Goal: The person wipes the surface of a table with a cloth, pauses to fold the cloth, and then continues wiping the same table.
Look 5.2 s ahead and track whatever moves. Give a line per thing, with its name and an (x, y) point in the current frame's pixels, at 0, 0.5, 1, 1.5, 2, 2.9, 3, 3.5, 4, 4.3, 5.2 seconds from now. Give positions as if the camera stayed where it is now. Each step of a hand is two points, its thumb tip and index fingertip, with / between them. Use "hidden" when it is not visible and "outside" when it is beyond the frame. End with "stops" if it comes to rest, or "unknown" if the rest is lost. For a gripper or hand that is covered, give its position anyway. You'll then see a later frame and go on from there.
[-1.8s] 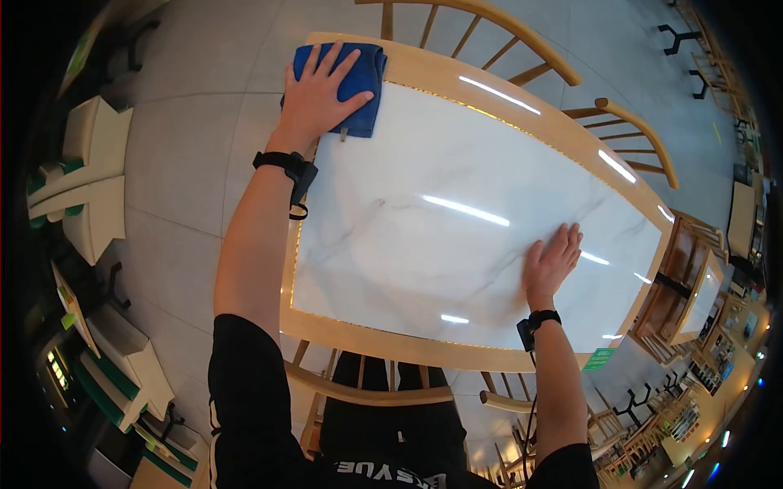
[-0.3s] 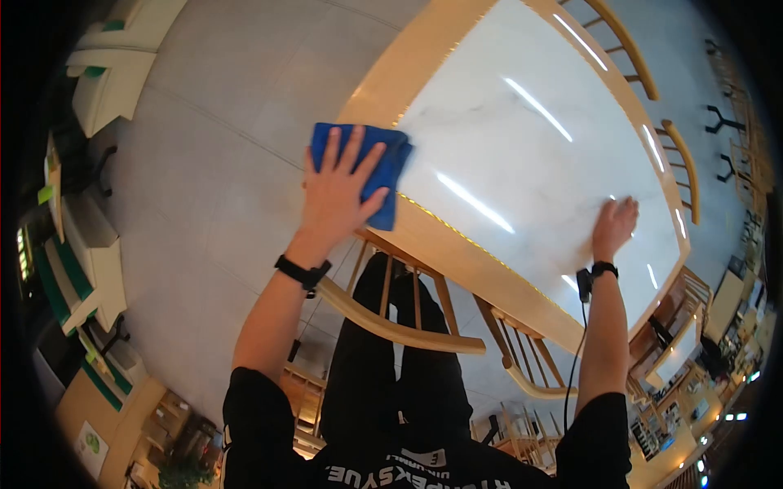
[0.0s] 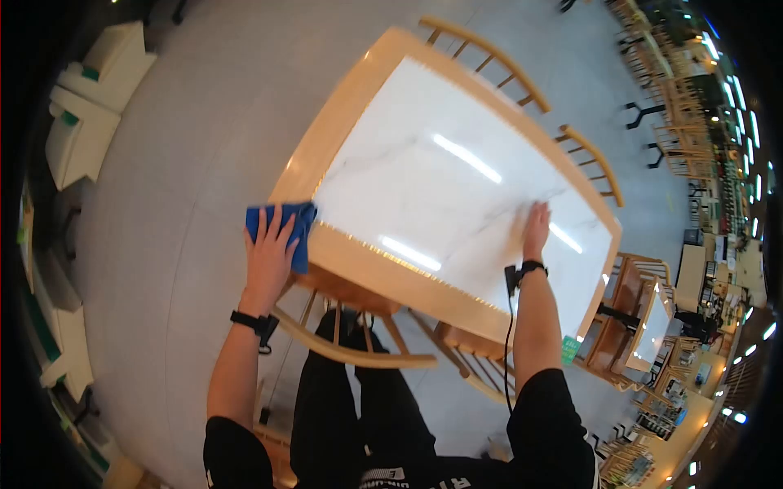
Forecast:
blue cleaning cloth: (281, 235) (292, 340) (474, 487) outside outside outside outside (596, 471) (629, 448) (637, 430) (654, 376)
left hand: (296, 243)/(293, 218) (271, 332)/(290, 311) (473, 469)/(492, 454) outside/(460, 484) (516, 485)/(511, 481) outside outside (601, 470)/(598, 470) (630, 444)/(630, 441) (640, 426)/(639, 424) (653, 374)/(651, 372)
right hand: (533, 208)/(536, 202) (483, 386)/(473, 377) outside/(503, 477) outside outside outside outside (591, 475)/(593, 472) (629, 452)/(628, 451) (637, 433)/(635, 431) (657, 377)/(656, 375)

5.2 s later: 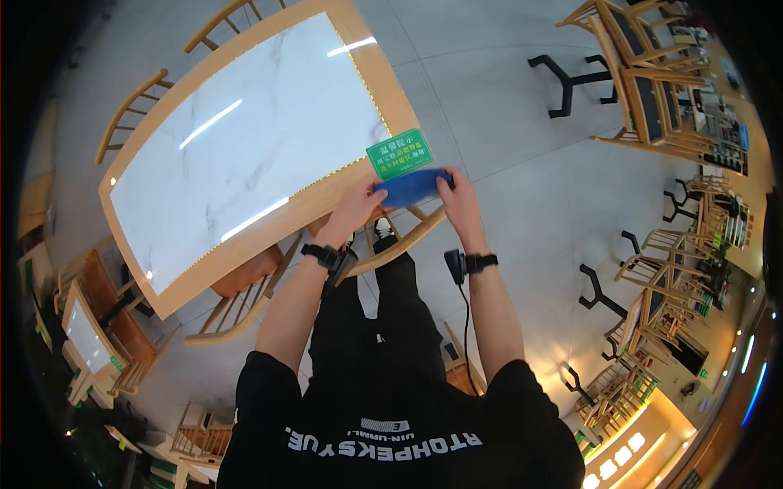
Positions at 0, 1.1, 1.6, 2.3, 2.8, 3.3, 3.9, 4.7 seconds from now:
blue cleaning cloth: (412, 187) (399, 147) (376, 100) (346, 42) (332, 13) (312, 13) (287, 29) (307, 70)
left hand: (386, 192)/(385, 188) (258, 123)/(247, 106) (260, 125)/(249, 109) unknown
right hand: (439, 178)/(440, 170) (376, 162)/(389, 133) (354, 114)/(367, 87) (324, 56)/(336, 29) (310, 24)/(321, 1) (287, 23)/(301, 0) (264, 42)/(273, 17) (285, 84)/(292, 56)

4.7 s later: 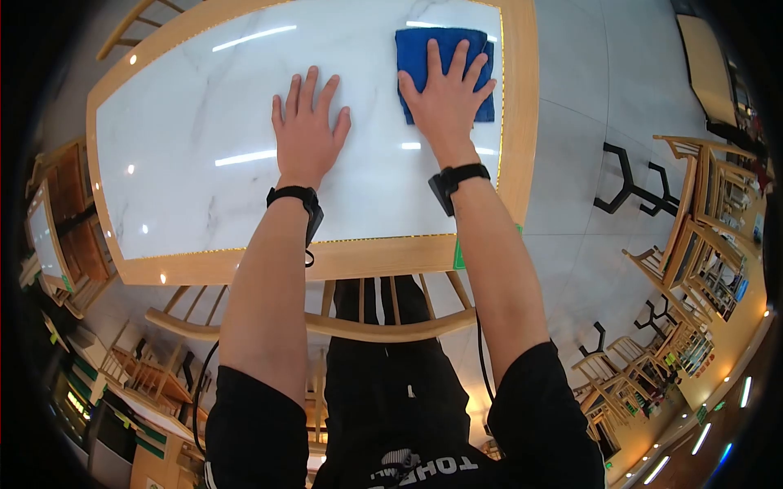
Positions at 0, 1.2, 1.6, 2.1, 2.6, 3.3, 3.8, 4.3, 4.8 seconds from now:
blue cleaning cloth: (445, 76) (436, 224) (429, 246) (376, 252) (375, 202) (375, 122) (377, 50) outside outside
left hand: (340, 112)/(335, 79) (294, 125)/(293, 101) (197, 155)/(180, 133) (197, 156)/(181, 134) unknown
right hand: (403, 75)/(434, 42) (401, 228)/(428, 199) (396, 250)/(422, 224) (343, 261)/(365, 234) unknown

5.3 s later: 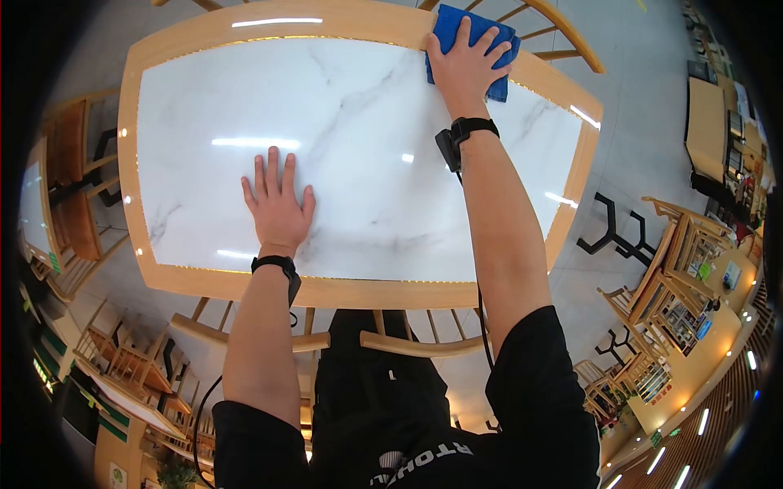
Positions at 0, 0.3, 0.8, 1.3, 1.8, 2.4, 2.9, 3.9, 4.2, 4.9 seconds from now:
blue cleaning cloth: (471, 53) (465, 67) (446, 120) (436, 171) (424, 223) (413, 273) (398, 291) (378, 250) (387, 211) (413, 114)
right hand: (431, 38)/(467, 17) (425, 57)/(459, 32) (405, 117)/(437, 85) (397, 170)/(427, 139) (390, 224)/(415, 196) (383, 275)/(405, 253) (370, 297)/(386, 277) (346, 251)/(363, 226) (354, 209)/(374, 180) (376, 108)/(405, 77)

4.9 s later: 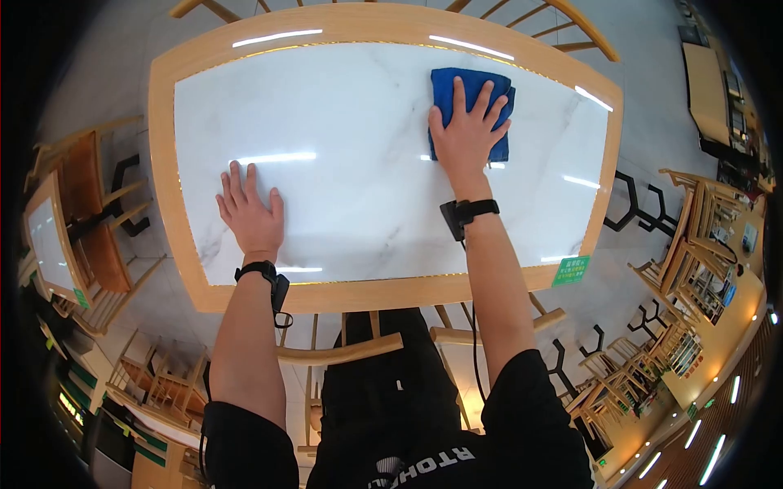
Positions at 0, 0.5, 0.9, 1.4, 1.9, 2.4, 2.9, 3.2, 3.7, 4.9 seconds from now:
blue cleaning cloth: (471, 115) (477, 57) (472, 42) (426, 38) (414, 65) (412, 120) (408, 190) (407, 229) (409, 274) (370, 258)
right hand: (435, 110)/(459, 80) (440, 47)/(465, 23) (435, 28)/(463, 6) (382, 30)/(416, 2) (370, 68)/(400, 33) (372, 126)/(392, 90) (373, 197)/(389, 163) (375, 237)/(389, 206) (381, 282)/(392, 257) (341, 266)/(348, 239)

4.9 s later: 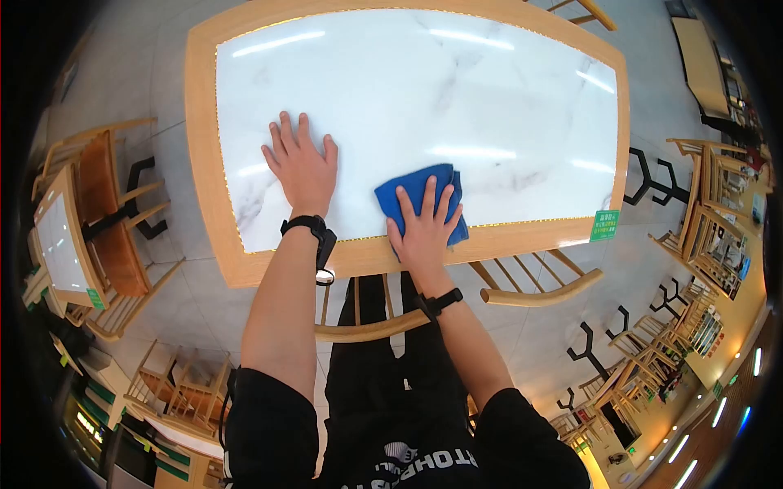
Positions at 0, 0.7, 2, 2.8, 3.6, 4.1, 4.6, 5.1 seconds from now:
blue cleaning cloth: (422, 208) (420, 111) (397, 3) (353, 24) (359, 117) (370, 192) (369, 204) (363, 222)
left hand: (325, 138)/(301, 116) (325, 141)/(302, 118) (326, 142)/(303, 119) (327, 140)/(303, 116) (300, 138)/(300, 124) (319, 192)/(325, 180) (397, 199)/(379, 169) (396, 226)/(384, 197)
right hand: (392, 219)/(400, 189) (385, 117)/(398, 84) (356, 6)/outside (313, 35)/(331, 0) (317, 133)/(328, 94) (334, 216)/(341, 179) (434, 140)/(459, 110) (428, 111)/(446, 81)

